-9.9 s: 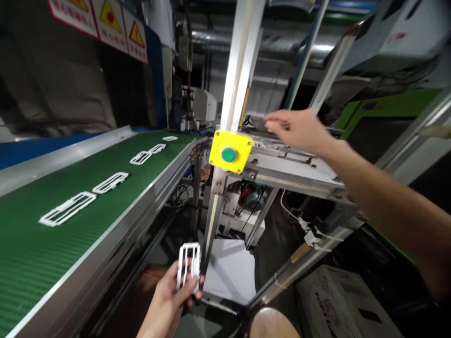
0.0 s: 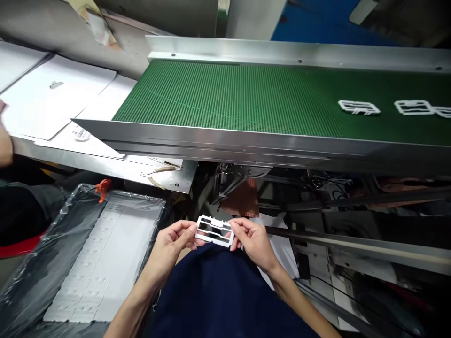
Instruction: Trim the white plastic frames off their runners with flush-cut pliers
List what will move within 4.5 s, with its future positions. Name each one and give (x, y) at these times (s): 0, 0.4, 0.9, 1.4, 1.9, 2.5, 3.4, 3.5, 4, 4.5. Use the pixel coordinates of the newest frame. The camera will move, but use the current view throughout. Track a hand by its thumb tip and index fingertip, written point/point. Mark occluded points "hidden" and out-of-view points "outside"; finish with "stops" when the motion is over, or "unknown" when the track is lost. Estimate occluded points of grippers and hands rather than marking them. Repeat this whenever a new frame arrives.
white plastic frame: (215, 231) (212, 233) (207, 234) (201, 229) (197, 227) (195, 227) (187, 233) (183, 237) (157, 275) (137, 292)
left hand: (197, 226)/(200, 229) (195, 228)/(196, 229) (191, 231)/(191, 231) (184, 229)/(185, 228) (181, 227)/(183, 227) (180, 227)/(182, 227) (166, 229)/(168, 235) (163, 229)/(164, 237) (150, 249)/(158, 257) (129, 264)/(135, 275)
right hand: (233, 225)/(226, 225) (239, 218)/(228, 230) (231, 220)/(222, 231) (222, 213)/(213, 226) (217, 211)/(209, 225) (209, 216)/(207, 224) (198, 223)/(199, 227) (194, 227)/(195, 230) (175, 219)/(176, 218) (157, 192)/(160, 178)

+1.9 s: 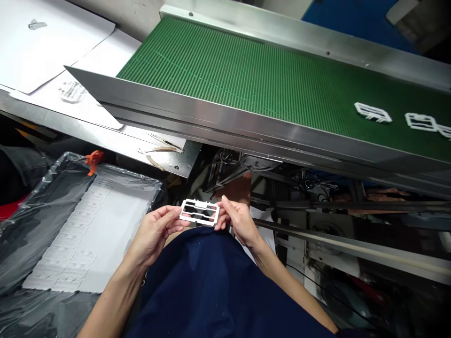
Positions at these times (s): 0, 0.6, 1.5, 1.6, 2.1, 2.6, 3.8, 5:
white plastic frame: (199, 212) (198, 211) (189, 217) (185, 220) (158, 255) (136, 270) (181, 265) (179, 251)
flush-cut pliers with beige handles: (161, 150) (161, 150) (161, 150) (161, 150) (161, 150) (158, 160) (213, 218) (227, 206)
left hand: (182, 210)/(184, 210) (182, 210)/(183, 211) (169, 210)/(170, 216) (166, 210)/(166, 218) (151, 229)/(159, 237) (128, 241)/(134, 253) (179, 235)/(180, 246) (178, 230)/(188, 217)
right hand: (223, 198)/(213, 211) (214, 202)/(210, 210) (201, 208)/(201, 212) (196, 211)/(196, 215) (175, 201)/(176, 200) (156, 172)/(160, 158) (224, 222)/(216, 214) (226, 219)/(225, 207)

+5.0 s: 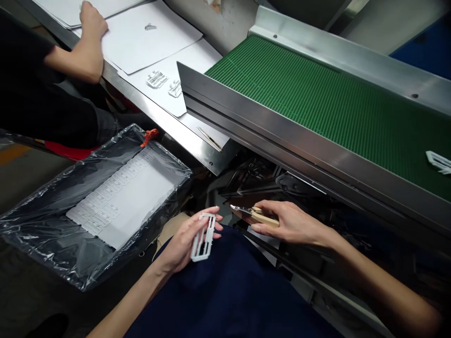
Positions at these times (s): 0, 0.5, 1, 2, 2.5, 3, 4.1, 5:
white plastic frame: (204, 238) (206, 238) (206, 238) (207, 229) hidden hidden (209, 242) (204, 226)
white plastic frame: (440, 162) (440, 162) (440, 162) (440, 162) (440, 162) outside (232, 209) (227, 221)
flush-cut pliers with beige handles: (254, 215) (245, 220) (247, 221) (266, 204) outside outside (272, 201) (253, 192)
left hand: (209, 219)/(218, 211) (207, 208)/(226, 213) (210, 211)/(227, 215) (215, 207)/(222, 213) unknown
right hand: (256, 227)/(255, 216) (251, 231)/(246, 213) (251, 232)/(248, 219) (264, 219)/(267, 213) outside outside (247, 210)/(254, 206) (237, 209)/(243, 202)

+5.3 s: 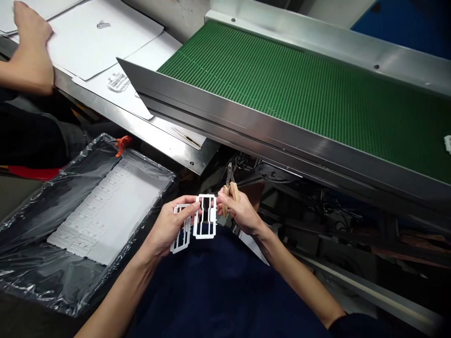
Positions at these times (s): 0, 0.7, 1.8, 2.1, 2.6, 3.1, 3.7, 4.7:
white plastic frame: (180, 230) (180, 196) (171, 224) (176, 225) (179, 227) (183, 227) (183, 224) (186, 247)
white plastic frame: (205, 217) (204, 226) (193, 254) (196, 257) (197, 259) (199, 259) (200, 257) (196, 244)
flush-cut pliers with beige handles: (230, 186) (222, 199) (219, 223) (220, 228) (221, 228) (222, 229) (221, 225) (231, 220)
left hand: (202, 203)/(203, 201) (202, 201)/(199, 206) (192, 228)/(189, 236) (193, 231)/(193, 238) (196, 235)/(195, 240) (196, 232)/(197, 240) (200, 229)/(197, 237) (198, 209)/(215, 217)
right hand: (218, 196)/(220, 198) (212, 218)/(215, 211) (223, 232)/(218, 224) (234, 234)/(228, 225) (240, 231)/(242, 227) (240, 233)/(242, 229) (244, 226)/(245, 226) (243, 224)/(232, 213)

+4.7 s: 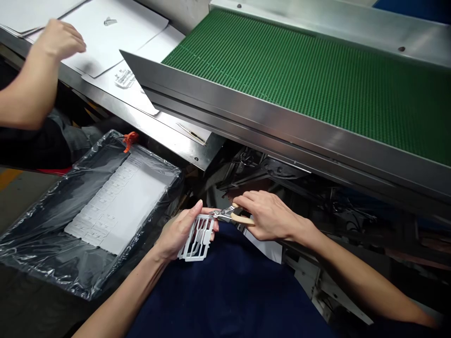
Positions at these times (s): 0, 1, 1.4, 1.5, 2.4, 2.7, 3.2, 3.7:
white plastic frame: (189, 240) (189, 239) (194, 225) (196, 225) (188, 217) (186, 218) (182, 221) (187, 207)
white plastic frame: (199, 238) (199, 237) (206, 215) (207, 211) (215, 205) (213, 205) (211, 205) (203, 197)
flush-cut pliers with beige handles: (234, 215) (235, 212) (223, 207) (221, 208) (245, 189) (241, 191) (242, 193) (212, 208)
left hand: (201, 203)/(218, 212) (202, 202)/(220, 212) (204, 187)/(207, 197) (205, 185)/(207, 196) (204, 188)/(200, 195) (202, 188)/(199, 196) (194, 197)/(191, 185) (179, 179)/(194, 184)
right hand: (246, 219)/(236, 208) (247, 216)/(243, 217) (214, 220)/(222, 213) (212, 221)/(219, 213) (232, 200)/(234, 203) (227, 208)/(231, 201) (225, 210)/(231, 202) (211, 211)/(210, 205)

